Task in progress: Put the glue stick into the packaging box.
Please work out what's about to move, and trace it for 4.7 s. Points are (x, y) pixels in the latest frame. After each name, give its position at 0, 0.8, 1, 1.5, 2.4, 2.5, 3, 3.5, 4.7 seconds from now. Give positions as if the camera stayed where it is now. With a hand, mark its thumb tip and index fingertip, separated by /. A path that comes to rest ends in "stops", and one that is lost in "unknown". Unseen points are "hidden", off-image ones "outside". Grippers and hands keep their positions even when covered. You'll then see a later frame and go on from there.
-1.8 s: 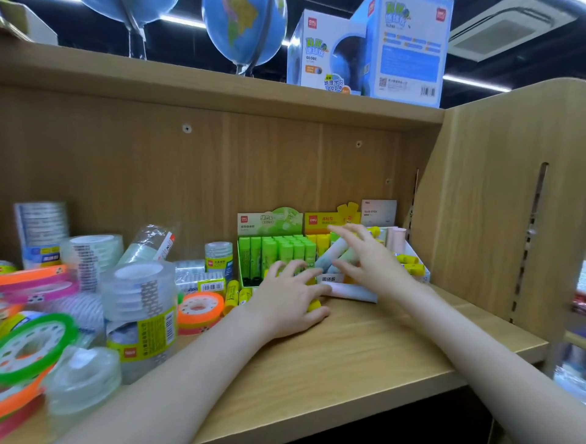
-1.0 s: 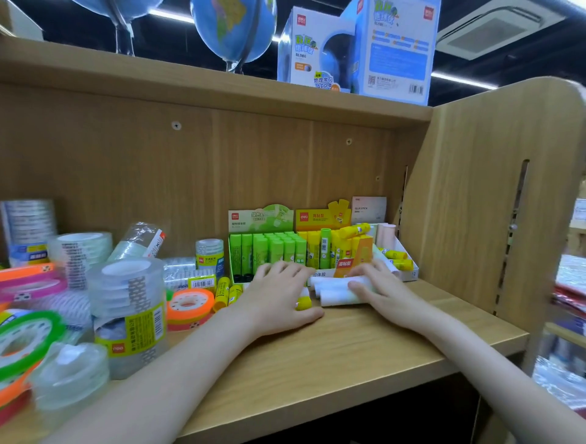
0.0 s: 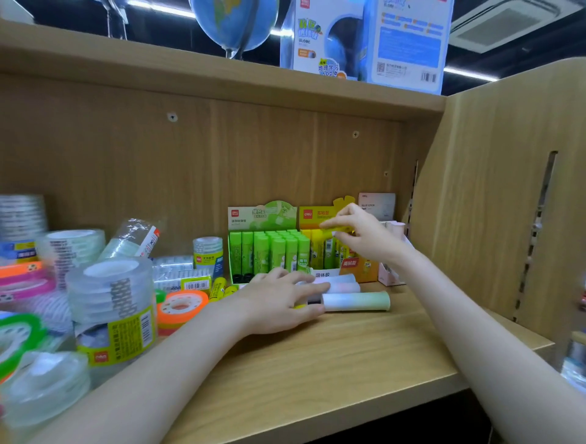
yellow glue stick: (335, 231) (323, 227) (321, 213) (328, 218) (343, 240) (343, 241) hidden hidden hidden
bright green glue stick: (329, 253) (329, 253) (329, 253) (329, 253) (329, 253) (328, 248) (294, 209) (278, 231) (302, 256)
left hand: (324, 305)/(333, 282) (331, 309)/(329, 277) (325, 304)/(326, 278) (283, 249)/(285, 234) (268, 267)/(274, 229) (268, 267)/(274, 228) (259, 273)/(249, 239) (253, 280)/(246, 276) (252, 278)/(250, 285)
right hand: (332, 229)/(319, 221) (320, 232)/(320, 224) (328, 215)/(340, 221) (324, 230)/(327, 197) (341, 237)/(333, 214) (329, 238)/(334, 223) (296, 211)/(288, 201) (272, 236)/(291, 217) (293, 313)/(290, 299)

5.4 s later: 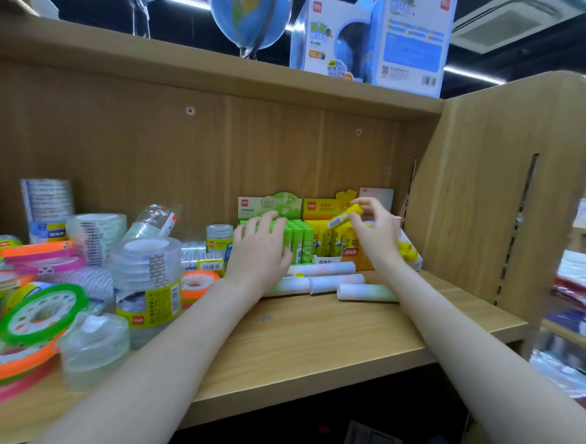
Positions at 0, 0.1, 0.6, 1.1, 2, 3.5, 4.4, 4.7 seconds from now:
pastel green and white glue stick: (368, 293) (368, 293) (368, 293) (368, 293) (366, 279) (352, 279) stops
yellow glue stick: (345, 217) (337, 218) (343, 236) (341, 238) hidden hidden hidden hidden
yellow glue stick: (405, 247) (405, 247) (405, 247) (405, 247) (405, 247) (342, 213) hidden hidden
yellow glue stick: (409, 255) (409, 255) (409, 255) (409, 255) (409, 255) hidden hidden (404, 212)
pastel green and white glue stick: (390, 253) (390, 253) (390, 253) (390, 253) (390, 253) hidden (393, 252) (402, 250)
left hand: (284, 245)/(284, 221) (285, 260)/(287, 238) (296, 245)/(301, 215) (295, 248)/(300, 215) (354, 286)/(355, 283) (334, 283)/(330, 265) (335, 278)/(322, 261) (334, 277)/(321, 262)
right hand: (351, 212)/(349, 202) (343, 209)/(344, 197) (335, 226)/(335, 219) (350, 221)/(337, 202) (403, 244)/(398, 236) (336, 224)/(339, 199) (387, 242)/(387, 240) (398, 209)/(402, 203)

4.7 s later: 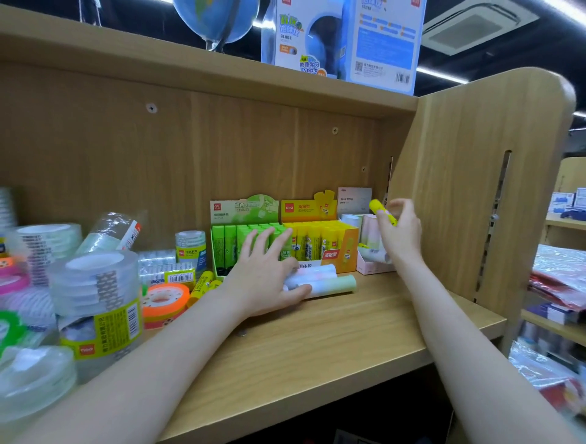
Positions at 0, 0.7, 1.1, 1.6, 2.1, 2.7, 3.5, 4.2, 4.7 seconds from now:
yellow glue stick: (383, 212) (324, 236) (323, 237) (332, 241) hidden hidden hidden hidden hidden
yellow glue stick: (364, 246) hidden hidden hidden (364, 245) (333, 205) (318, 225) (308, 236) (312, 241)
left hand: (313, 285)/(300, 267) (313, 285)/(300, 268) (313, 285)/(299, 259) (324, 276)/(298, 252) (320, 271)/(294, 259) (308, 266)/(296, 235) (304, 268)/(296, 228) stops
right hand: (377, 209)/(381, 203) (310, 237)/(314, 227) (318, 233)/(312, 225) (334, 237)/(314, 225) (366, 246)/(367, 244) (329, 208)/(329, 181) (312, 229)/(318, 213) (302, 238)/(309, 220) (316, 233)/(307, 222)

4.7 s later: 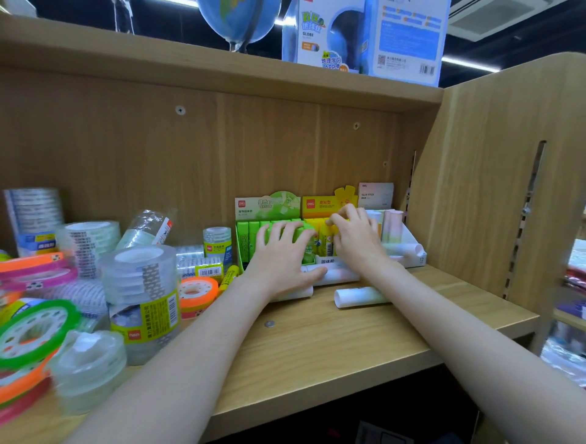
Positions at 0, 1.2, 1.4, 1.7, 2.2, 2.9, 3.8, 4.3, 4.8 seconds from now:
pastel green and white glue stick: (362, 297) (362, 297) (362, 297) (362, 297) (362, 297) (371, 274) (401, 232) (402, 234) (405, 230)
pastel green and white glue stick: (403, 250) (397, 210) (403, 209) (391, 222) (387, 231) stops
left hand: (327, 264)/(316, 227) (379, 272)/(360, 257) (377, 271)/(365, 245) (377, 272)/(363, 244) (377, 270)/(362, 242) (347, 252)/(349, 248) stops
right hand: (338, 229)/(328, 218) (398, 206)/(401, 209) (398, 213)/(407, 189) (384, 220)/(388, 205) (388, 214)/(387, 210) (374, 286)/(367, 276) (407, 219)/(405, 212) (402, 217)/(403, 213) (405, 226)/(411, 214)

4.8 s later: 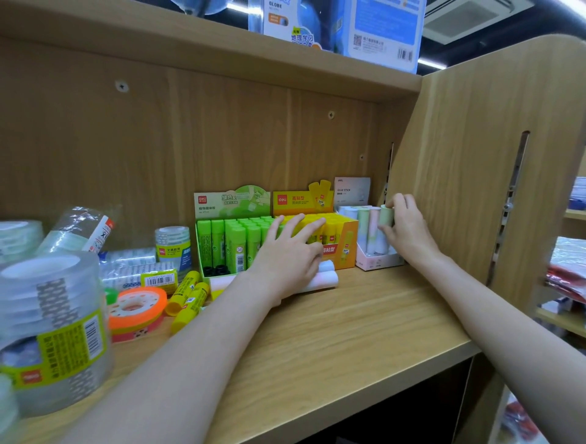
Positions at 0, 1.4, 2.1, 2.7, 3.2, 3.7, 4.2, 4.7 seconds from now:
pastel green and white glue stick: (384, 228) (373, 236) (378, 233) (381, 231) (384, 232) (389, 228) (389, 228) hidden
pastel blue and pink glue stick: (319, 281) (319, 281) (319, 281) (319, 281) (319, 281) (319, 281) (363, 275) (384, 225)
left hand: (323, 249)/(322, 250) (323, 249)/(321, 250) (323, 257)/(312, 267) (326, 251)/(320, 255) (321, 258)/(310, 269) (308, 241)/(313, 239) (303, 250)/(304, 247) (323, 259)/(321, 242)
right hand: (383, 224)/(389, 211) (361, 225)/(362, 213) (357, 234)/(362, 210) (383, 231)/(382, 213) (386, 229)/(387, 217) (345, 259)/(336, 249) (366, 278)/(350, 265) (379, 221)/(386, 200)

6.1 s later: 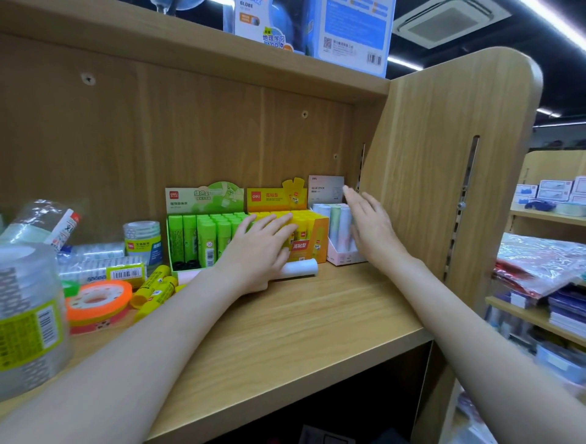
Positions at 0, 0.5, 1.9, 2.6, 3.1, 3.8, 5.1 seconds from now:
pastel blue and pink glue stick: (295, 269) (321, 248) (345, 230) stops
pastel green and white glue stick: (228, 296) (228, 296) (228, 296) (228, 296) (228, 296) (229, 304) (356, 231)
left hand: (289, 241)/(298, 219) (273, 238)/(280, 216) (279, 238)/(288, 211) (279, 237)/(289, 208) (279, 237)/(289, 207) (215, 241)/(232, 222) (279, 247)/(292, 213)
right hand: (353, 224)/(342, 191) (342, 243)/(339, 227) (336, 213)/(331, 207) (336, 216)/(342, 212) (339, 219)/(333, 208) (273, 291)/(266, 275) (364, 226)/(367, 214)

